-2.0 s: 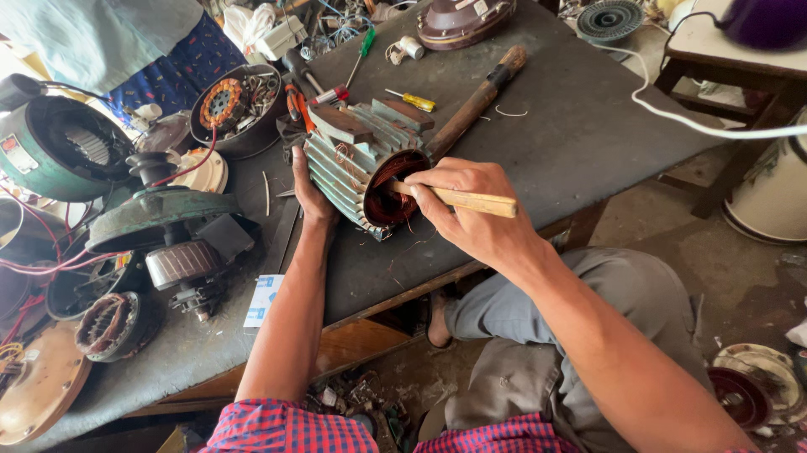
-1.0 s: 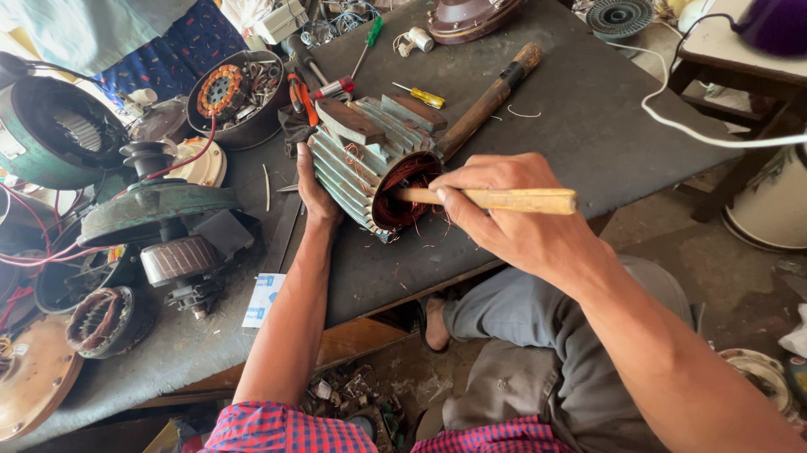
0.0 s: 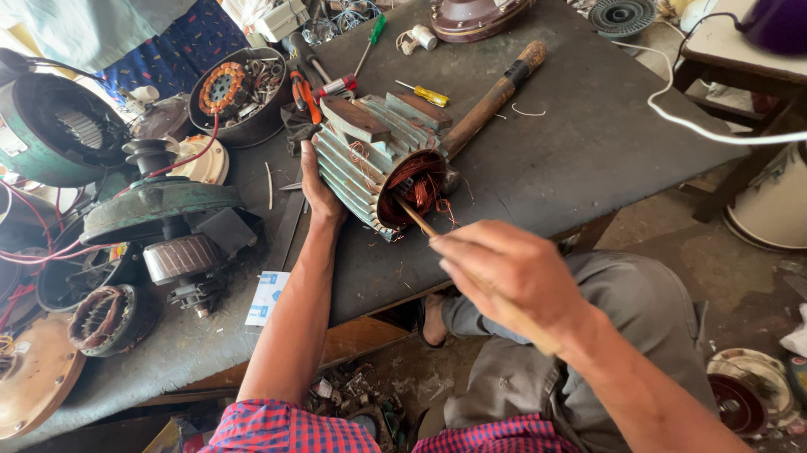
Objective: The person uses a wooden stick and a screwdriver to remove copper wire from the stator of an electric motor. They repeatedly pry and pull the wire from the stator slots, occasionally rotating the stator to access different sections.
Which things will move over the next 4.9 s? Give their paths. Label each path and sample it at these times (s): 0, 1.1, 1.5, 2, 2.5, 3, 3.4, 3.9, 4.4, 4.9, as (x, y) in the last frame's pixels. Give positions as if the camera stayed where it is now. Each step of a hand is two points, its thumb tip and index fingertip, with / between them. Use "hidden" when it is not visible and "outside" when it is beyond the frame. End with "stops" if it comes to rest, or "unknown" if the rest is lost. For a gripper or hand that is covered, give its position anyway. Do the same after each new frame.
wooden stick: (469, 272) (499, 125) stops
yellow-handled screwdriver: (426, 93) (423, 97) (460, 86) (495, 211) (460, 200) (455, 198) (453, 203) (451, 204) (428, 199) (445, 196)
left hand: (300, 148)/(330, 129) (305, 158)/(337, 141) (307, 157)/(339, 143) (312, 152)/(340, 142) (312, 152)/(341, 144) (308, 150)/(336, 138) stops
right hand: (443, 268)/(434, 247) (436, 93)/(436, 94) (463, 94)/(462, 73) (499, 217)/(502, 199) (456, 204)/(458, 188) (459, 200)/(457, 188) (450, 209)/(451, 193) (441, 210)/(439, 192) (438, 211)/(426, 190) (441, 206)/(435, 184)

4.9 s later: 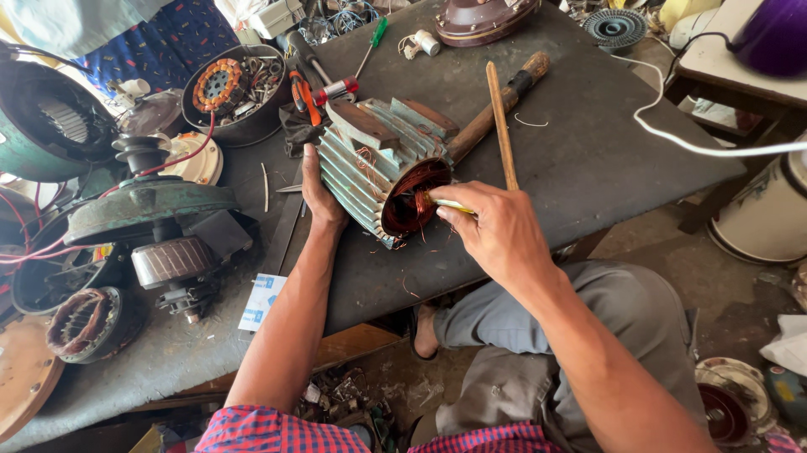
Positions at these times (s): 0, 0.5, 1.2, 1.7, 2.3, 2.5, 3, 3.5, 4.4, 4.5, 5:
yellow-handled screwdriver: (444, 203) (443, 200) (444, 193) (429, 200) (425, 205) (425, 207) (424, 203) (435, 211) (435, 210) (433, 210) hidden
finned motor stator with copper windings: (386, 170) (385, 170) (385, 171) (386, 172) (387, 172) (388, 172) (388, 170) (389, 170) (378, 172) (374, 171) (360, 168)
left hand: (304, 151)/(334, 139) (304, 152)/(337, 138) (303, 152)/(335, 140) (304, 151)/(333, 136) (305, 152)/(334, 142) (305, 153)/(334, 141) (306, 153)/(334, 141) (307, 150)/(336, 143) (296, 151)/(334, 139) (293, 151)/(331, 138) (279, 149)/(315, 138)
right hand: (440, 213)/(434, 190) (439, 208)/(432, 191) (433, 197)/(430, 180) (433, 207)/(424, 190) (438, 224)/(425, 201) (441, 226)/(427, 201) (439, 219)/(427, 199) (449, 225)/(440, 207) (431, 218)/(426, 197) (430, 221)/(425, 200) (413, 215)/(405, 198)

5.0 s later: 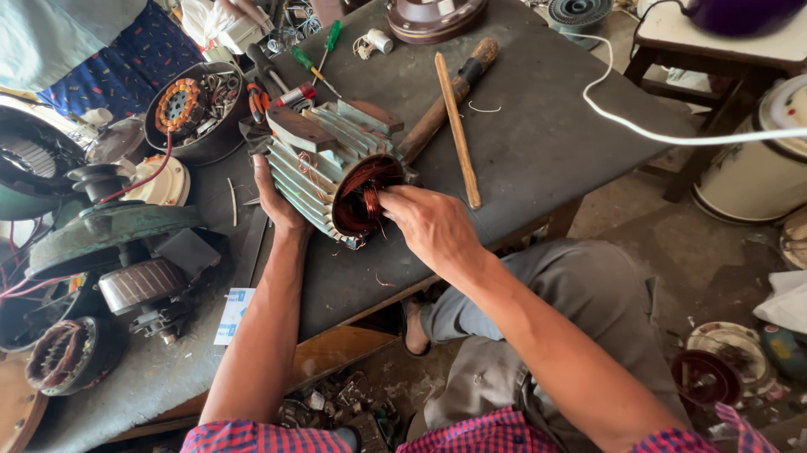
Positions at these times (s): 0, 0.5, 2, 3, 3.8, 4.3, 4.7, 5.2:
wooden stick: (456, 130) (456, 130) (456, 130) (449, 126) (415, 231) (393, 241) (394, 230) (392, 217)
yellow-handled screwdriver: hidden hidden (382, 193) (507, 135) stops
finned motor stator with copper windings: (337, 172) (326, 168) (306, 168) (333, 160) (325, 160) stops
left hand: (252, 162)/(289, 148) (246, 143)/(270, 134) (280, 176)/(283, 171) (295, 165)/(291, 167) (290, 163)/(292, 163) (288, 166)/(290, 160) (294, 159)/(302, 154) (291, 155)/(299, 150)
right hand: (388, 214)/(378, 198) (369, 199)/(367, 200) (386, 198)/(370, 185) (459, 154)/(444, 146) (389, 224)/(391, 214) (376, 237)/(371, 225) (378, 226)/(374, 212) (367, 209)/(365, 197)

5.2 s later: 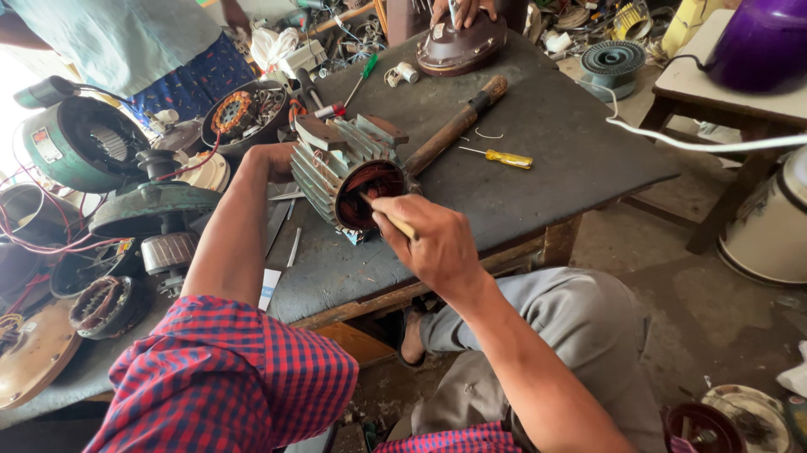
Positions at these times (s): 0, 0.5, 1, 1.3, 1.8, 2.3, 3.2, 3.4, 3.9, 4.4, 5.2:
wooden stick: (391, 218) (392, 232) (387, 238) (384, 234) (385, 229) (403, 207) (402, 201) (399, 200) (417, 207) (403, 221) (415, 220)
right hand: (374, 213)/(374, 202) (382, 239)/(378, 222) (381, 251)/(375, 230) (380, 249)/(372, 228) (374, 230)/(371, 215) (391, 199)/(390, 192) (385, 196)/(381, 185) (381, 197)/(379, 186) (406, 204)/(401, 193) (387, 214)/(383, 200) (406, 217)/(404, 201)

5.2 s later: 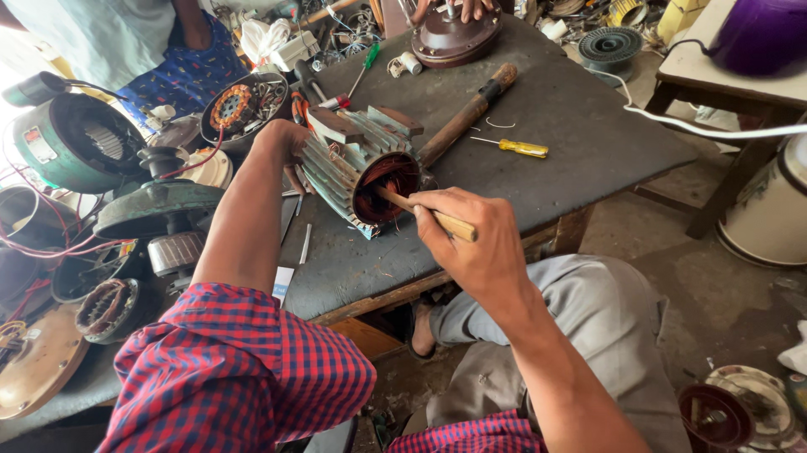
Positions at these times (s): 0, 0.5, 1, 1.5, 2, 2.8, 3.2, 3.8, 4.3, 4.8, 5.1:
left hand: (328, 165)/(333, 173) (327, 159)/(331, 168) (330, 162)/(331, 169) (326, 160)/(330, 168) (327, 160)/(331, 173) (290, 169)/(313, 151) (286, 165)/(313, 150) (283, 161)/(317, 148) stops
right hand: (418, 210)/(415, 194) (409, 219)/(409, 207) (419, 218)/(418, 206) (409, 190)/(407, 184) (416, 205)/(410, 193) (405, 208)/(402, 199) (396, 207)/(391, 193) (411, 204)/(407, 191) (400, 199)/(398, 188) stops

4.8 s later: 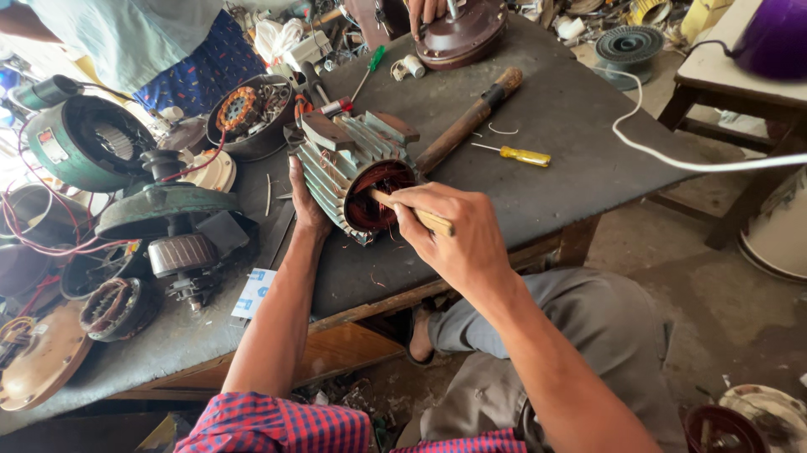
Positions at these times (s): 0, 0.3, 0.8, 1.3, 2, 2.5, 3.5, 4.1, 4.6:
wooden stick: (414, 211) (417, 211) (415, 212) (417, 210) (415, 207) (424, 220) (422, 206) (431, 203) (426, 200)
right hand: (396, 207)/(390, 193) (398, 206)/(395, 192) (398, 210)/(396, 196) (401, 206)/(398, 193) (395, 200)/(392, 187) (408, 220)/(403, 203) (401, 198)/(395, 187) (415, 197)/(409, 184) (408, 192)/(404, 183)

